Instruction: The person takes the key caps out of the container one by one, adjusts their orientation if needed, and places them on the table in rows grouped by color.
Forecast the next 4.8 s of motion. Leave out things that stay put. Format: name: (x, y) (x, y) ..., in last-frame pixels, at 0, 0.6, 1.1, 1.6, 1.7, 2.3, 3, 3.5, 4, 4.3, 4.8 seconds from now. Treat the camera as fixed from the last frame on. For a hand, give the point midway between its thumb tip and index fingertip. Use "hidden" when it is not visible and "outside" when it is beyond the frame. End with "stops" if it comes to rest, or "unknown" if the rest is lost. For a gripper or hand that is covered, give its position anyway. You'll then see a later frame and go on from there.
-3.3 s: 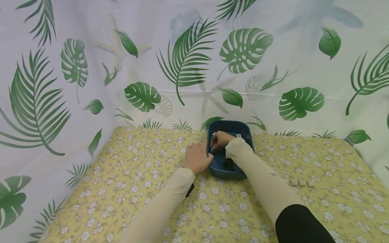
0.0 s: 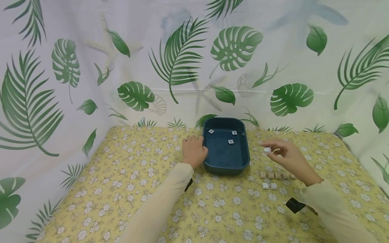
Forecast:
white key cap: (267, 150) (281, 160) (287, 170) (296, 178) (296, 179) (290, 185) (284, 187) stops
right hand: (263, 147) (276, 158) (283, 167) (290, 173) (290, 174) (285, 181) (280, 182) stops

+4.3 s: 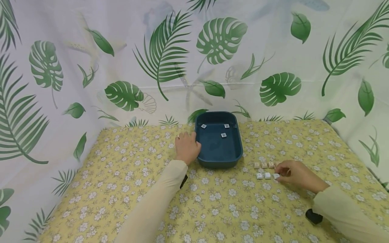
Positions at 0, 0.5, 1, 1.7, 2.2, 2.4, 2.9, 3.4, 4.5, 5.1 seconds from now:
right hand: (274, 173) (273, 174) (274, 173) (279, 159) (256, 113) (240, 110) (216, 116) (208, 124) (207, 129) (212, 121)

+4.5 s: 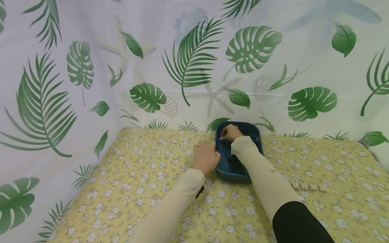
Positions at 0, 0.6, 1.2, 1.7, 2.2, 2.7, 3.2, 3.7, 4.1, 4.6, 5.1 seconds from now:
white key cap: (221, 138) (228, 130) (241, 131) (258, 137) (269, 143) (270, 150) (274, 156) (273, 160) (275, 161) (282, 165) (300, 176)
right hand: (225, 137) (232, 130) (243, 131) (259, 138) (268, 139) (269, 148) (271, 154) (272, 156) (274, 157) (280, 160) (297, 171)

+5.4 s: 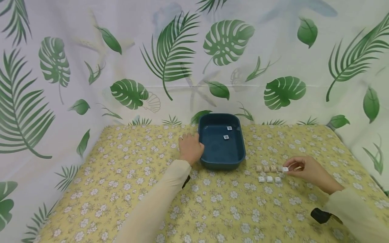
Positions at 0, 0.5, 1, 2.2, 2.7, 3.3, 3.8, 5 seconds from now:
white key cap: (285, 169) (286, 178) stops
white key cap: (229, 128) (229, 128) (229, 128) (229, 128) (229, 128) hidden hidden (217, 138)
white key cap: (226, 137) (226, 137) (226, 137) (226, 137) (226, 137) (226, 137) (226, 137) (217, 142)
right hand: (282, 166) (283, 175) (283, 176) (270, 136) (234, 118) (226, 128) (226, 132) (221, 137)

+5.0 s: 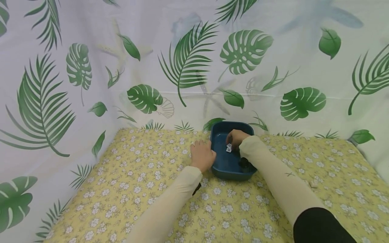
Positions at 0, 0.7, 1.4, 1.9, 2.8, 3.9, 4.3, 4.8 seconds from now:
white key cap: (229, 146) (224, 143) (237, 138) (255, 140) (268, 146) (284, 152) (292, 155) (300, 161)
right hand: (233, 145) (229, 142) (239, 138) (256, 139) (268, 143) (280, 149) (287, 153) (294, 157)

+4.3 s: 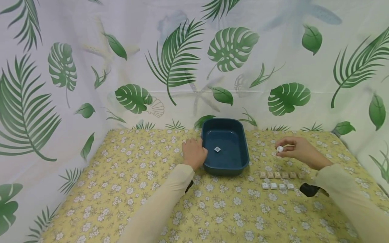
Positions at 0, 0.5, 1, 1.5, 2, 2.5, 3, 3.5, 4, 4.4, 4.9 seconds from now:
white key cap: (280, 148) (287, 154) (296, 162) (300, 172) (300, 182) (298, 185) (299, 186) (299, 187) (299, 187) (299, 187) hidden
right hand: (275, 148) (282, 151) (290, 159) (295, 167) (296, 178) (294, 182) (295, 182) (301, 177) (301, 146) (270, 129) (235, 126)

